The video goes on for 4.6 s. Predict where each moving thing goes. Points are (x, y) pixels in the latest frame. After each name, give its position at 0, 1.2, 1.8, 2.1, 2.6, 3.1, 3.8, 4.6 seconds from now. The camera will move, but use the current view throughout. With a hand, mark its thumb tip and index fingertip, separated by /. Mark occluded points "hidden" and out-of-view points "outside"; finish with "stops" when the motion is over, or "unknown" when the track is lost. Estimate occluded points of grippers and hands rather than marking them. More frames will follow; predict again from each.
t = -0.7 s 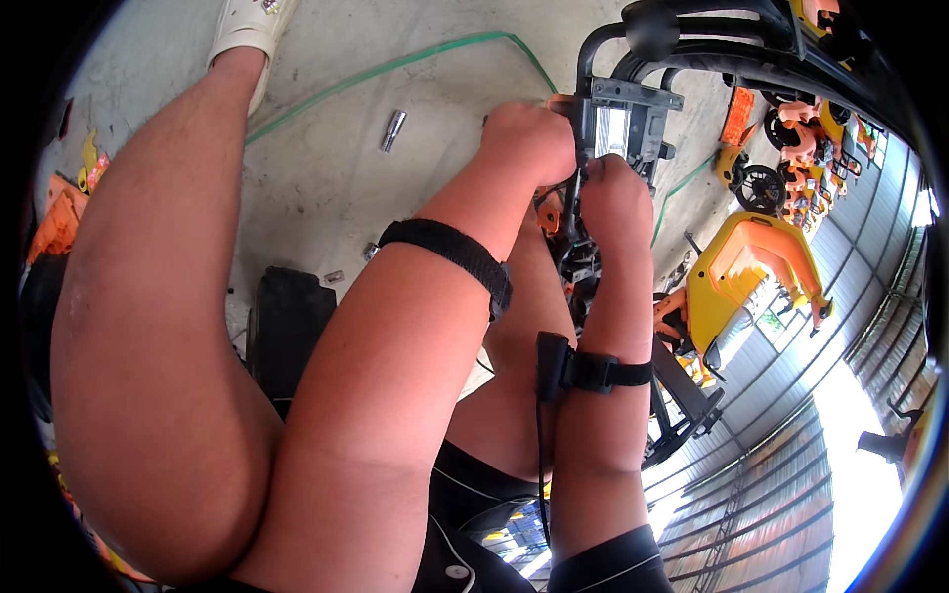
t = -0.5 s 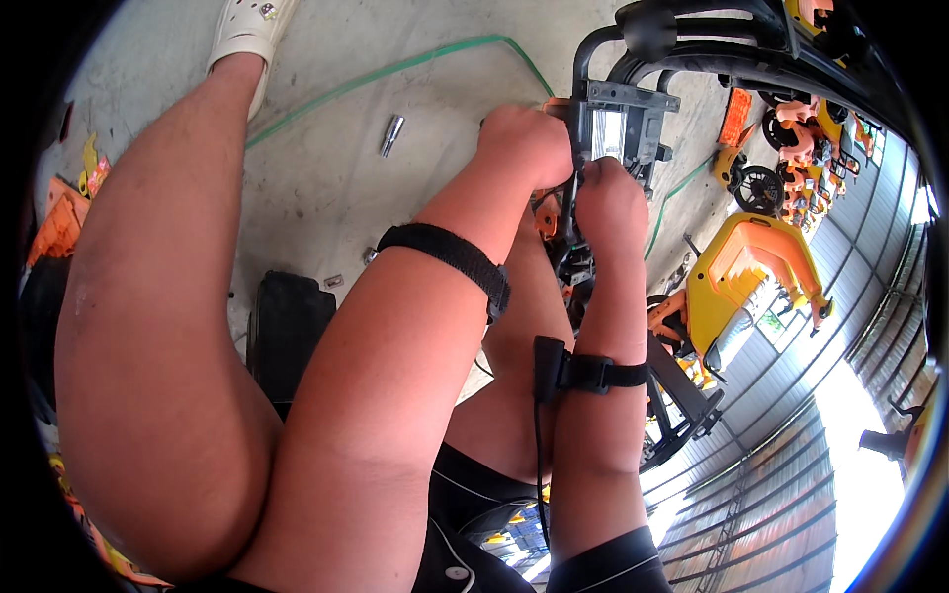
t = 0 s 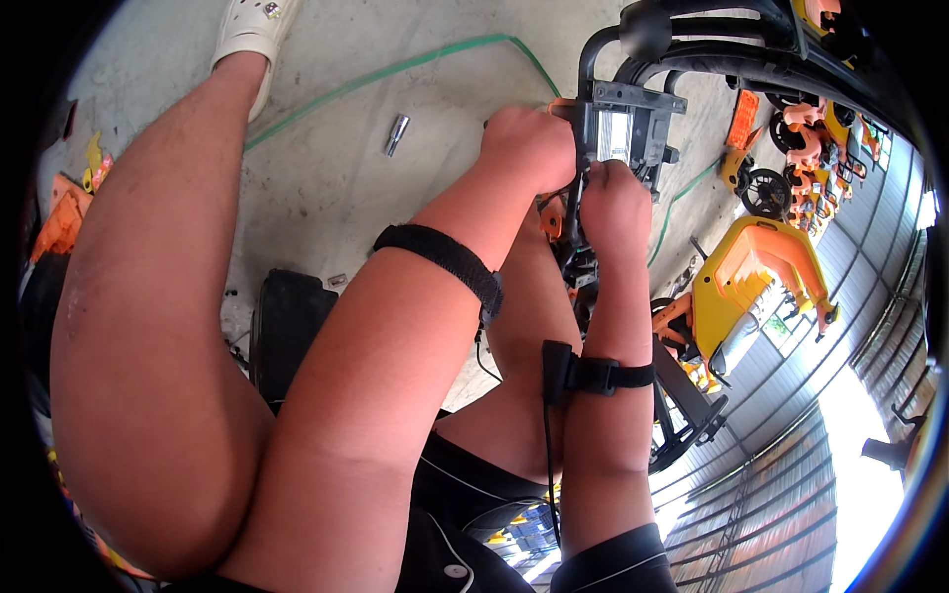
small dark hex key: hidden hidden (560, 180) (561, 177) (558, 167) (554, 157) (546, 152) (542, 129)
left hand: (554, 162)/(545, 160) (554, 163)/(536, 171) (559, 172)/(540, 189) (562, 176)/(545, 184) (550, 181)/(536, 178) (563, 168)/(566, 166) (554, 164)/(565, 161) (548, 153)/(552, 152)
right hand: (597, 164)/(599, 182) (574, 162)/(588, 178) (574, 167)/(590, 178) (590, 170)/(594, 182) (591, 173)/(598, 178) (592, 176)/(599, 180) (585, 177)/(593, 187) (570, 169)/(576, 174)

